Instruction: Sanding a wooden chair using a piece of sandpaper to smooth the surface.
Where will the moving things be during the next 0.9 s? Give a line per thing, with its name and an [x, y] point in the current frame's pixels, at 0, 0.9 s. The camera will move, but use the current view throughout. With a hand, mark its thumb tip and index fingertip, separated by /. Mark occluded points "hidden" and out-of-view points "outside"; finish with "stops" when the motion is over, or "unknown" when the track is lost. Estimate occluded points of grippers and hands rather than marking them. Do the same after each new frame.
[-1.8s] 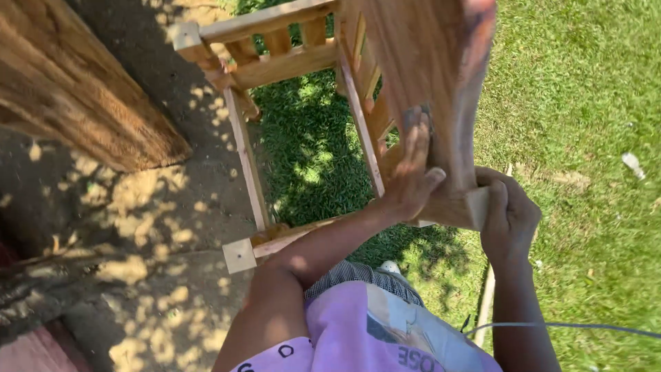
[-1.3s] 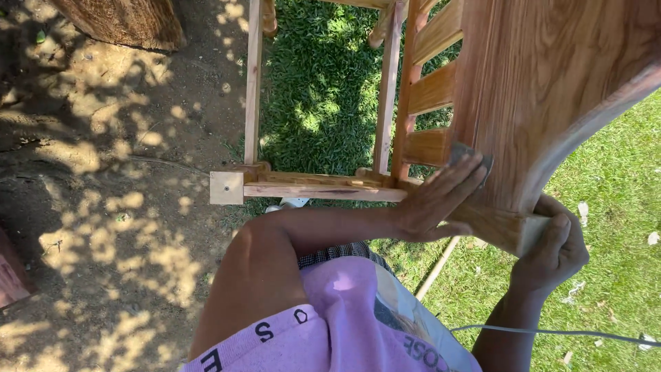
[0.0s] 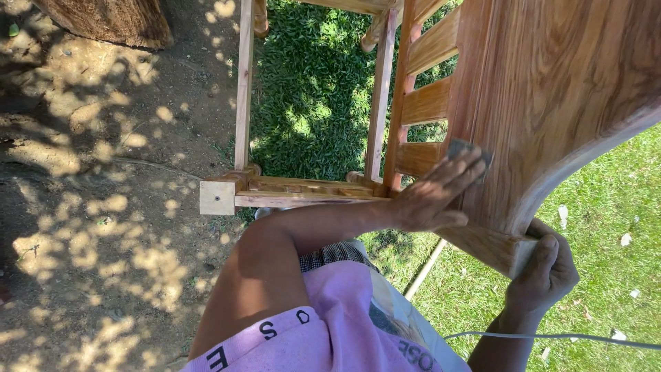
grey piece of sandpaper: [470, 157] [459, 225]
left hand: [463, 221]/[477, 165] [467, 280]/[463, 221]
right hand: [554, 239]/[531, 227] [531, 238]/[546, 210]

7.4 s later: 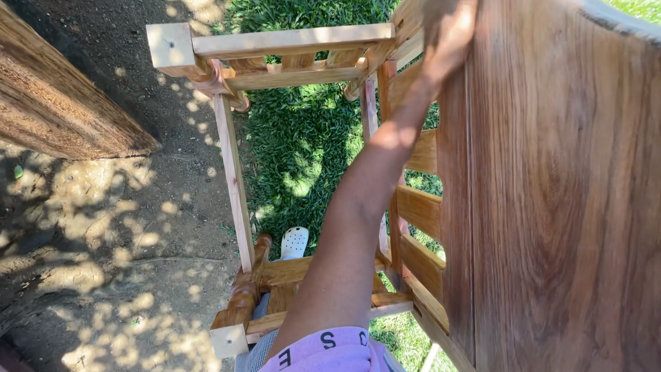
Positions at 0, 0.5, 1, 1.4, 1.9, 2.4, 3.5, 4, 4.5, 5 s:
grey piece of sandpaper: [446, 8] [456, 100] [453, 128] [462, 313] outside outside outside outside outside outside
left hand: outside/[464, 3] [475, 169]/[456, 97] [476, 178]/[448, 121] [471, 356]/[455, 300] outside outside outside outside outside outside

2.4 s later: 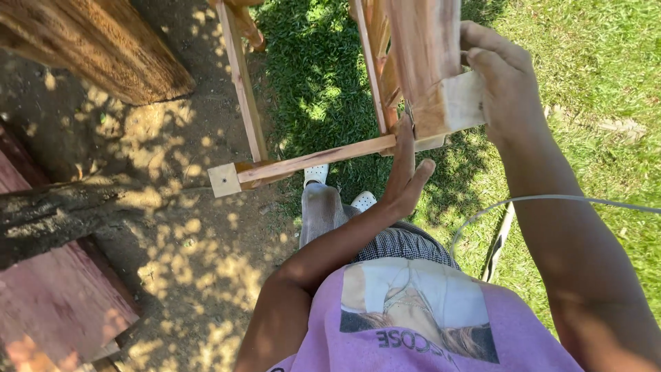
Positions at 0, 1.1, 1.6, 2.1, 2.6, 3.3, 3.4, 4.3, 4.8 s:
grey piece of sandpaper: [408, 114] [399, 160] [445, 197] [492, 224] [409, 314] [462, 277] [498, 264] outside outside
left hand: [435, 165]/[407, 113] [391, 163]/[388, 142] [431, 199]/[435, 181] [388, 164]/[398, 153] [442, 130]/[453, 110] [537, 95]/[550, 61] [528, 92]/[529, 61] [511, 37]/outside [447, 73]/[409, 64]
right hand: [477, 51]/[453, 27] [520, 153]/[480, 149] [455, 216]/[438, 192] [491, 233]/[484, 231] [409, 315]/[407, 315] [464, 273]/[460, 272] [498, 260]/[491, 256] outside outside

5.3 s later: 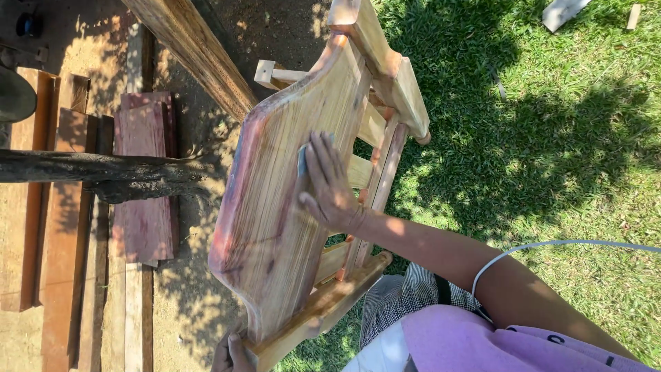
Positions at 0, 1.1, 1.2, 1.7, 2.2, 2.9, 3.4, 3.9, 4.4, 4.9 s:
grey piece of sandpaper: [313, 156] [342, 79] [330, 107] [327, 83] [352, 64] [353, 108] [343, 110] [325, 158] [333, 114] [346, 56]
right hand: [307, 183]/[318, 139] [324, 119]/[341, 75] [312, 149]/[328, 100] [307, 133]/[323, 77] [336, 96]/[354, 55] [329, 151]/[343, 107] [326, 155]/[334, 108] [320, 209]/[321, 162] [316, 171]/[322, 122] [331, 100]/[349, 58]

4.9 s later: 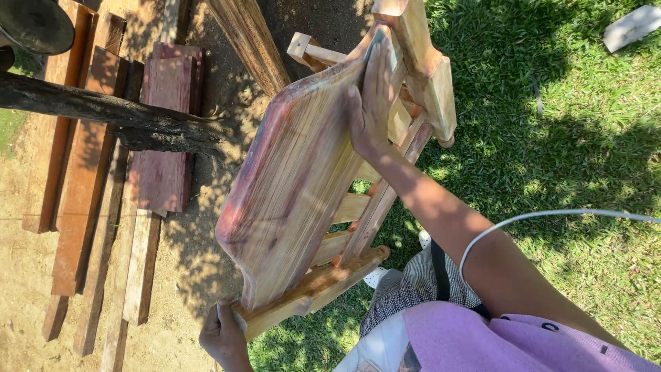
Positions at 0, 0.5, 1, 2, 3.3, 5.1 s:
grey piece of sandpaper: [379, 43] [371, 119] [388, 96] [358, 147] [330, 196] [331, 205]
left hand: [220, 301]/[229, 295] [220, 304]/[230, 298] [220, 304]/[229, 296] [219, 299]/[228, 293] [213, 307]/[224, 312] [335, 200]/[330, 209]
right hand: [356, 86]/[382, 46] [361, 143]/[378, 111] [375, 116]/[389, 87] [352, 176]/[359, 142] [327, 209]/[338, 175] outside

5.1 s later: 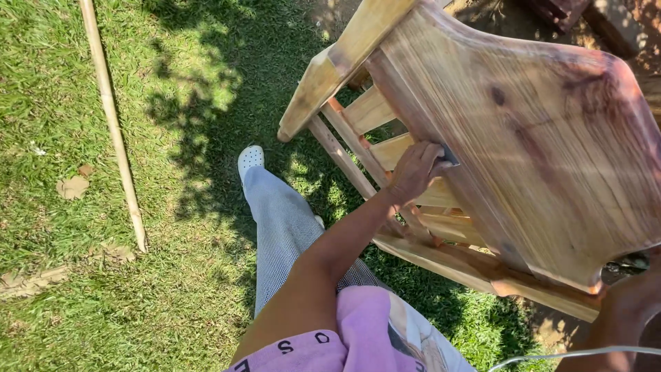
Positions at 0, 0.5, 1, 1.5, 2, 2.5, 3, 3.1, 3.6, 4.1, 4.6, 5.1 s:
grey piece of sandpaper: [444, 156] [416, 125] [382, 86] [396, 110] [384, 104] [373, 87] [366, 72] [367, 73] [371, 86] [487, 122] [476, 117] [436, 72]
left hand: [446, 163]/[440, 153] [440, 150]/[420, 123] [412, 114]/[389, 81] [421, 146]/[408, 110] [420, 141]/[394, 102] [412, 122]/[381, 82] [391, 95]/[370, 68] [386, 93]/[370, 67] [382, 90]/[364, 74] [491, 136]/[513, 129] [491, 177]/[503, 137] [471, 122]/[448, 70]
right hand: outside [658, 255]/[660, 234] [640, 259]/outside [648, 260]/outside [643, 262]/[658, 247] [641, 260]/[652, 240] [619, 260]/[655, 256] [623, 257]/[651, 253] [632, 257]/[635, 255] [626, 257]/[644, 260] [608, 254]/[640, 259] [606, 255]/[638, 259]

